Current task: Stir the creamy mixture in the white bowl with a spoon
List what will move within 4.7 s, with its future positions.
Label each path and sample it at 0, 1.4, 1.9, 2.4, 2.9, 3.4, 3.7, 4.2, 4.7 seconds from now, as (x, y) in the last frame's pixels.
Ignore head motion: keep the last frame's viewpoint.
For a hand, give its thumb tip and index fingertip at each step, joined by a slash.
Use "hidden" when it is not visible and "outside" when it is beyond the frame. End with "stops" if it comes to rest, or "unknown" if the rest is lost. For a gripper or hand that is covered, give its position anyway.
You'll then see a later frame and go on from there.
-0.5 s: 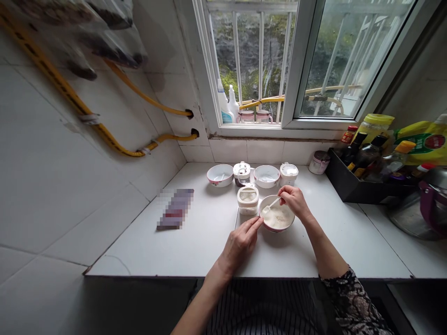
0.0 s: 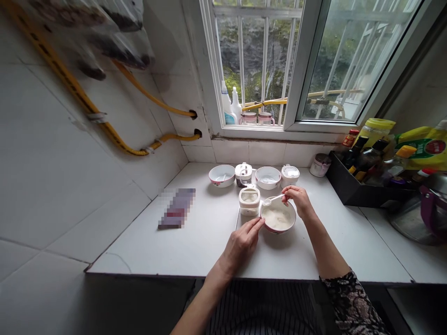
small white plastic spoon: (274, 199) (254, 199) (253, 190) (254, 192) (278, 194) (272, 205) (280, 202) (285, 201) (281, 203)
right hand: (286, 194)/(283, 194) (265, 193)/(259, 198) (267, 189)/(260, 193) (266, 192)/(260, 196) (290, 186)/(288, 188) (281, 200)/(276, 204) (288, 197)/(284, 201) (292, 199)/(287, 203) (287, 201)/(279, 203)

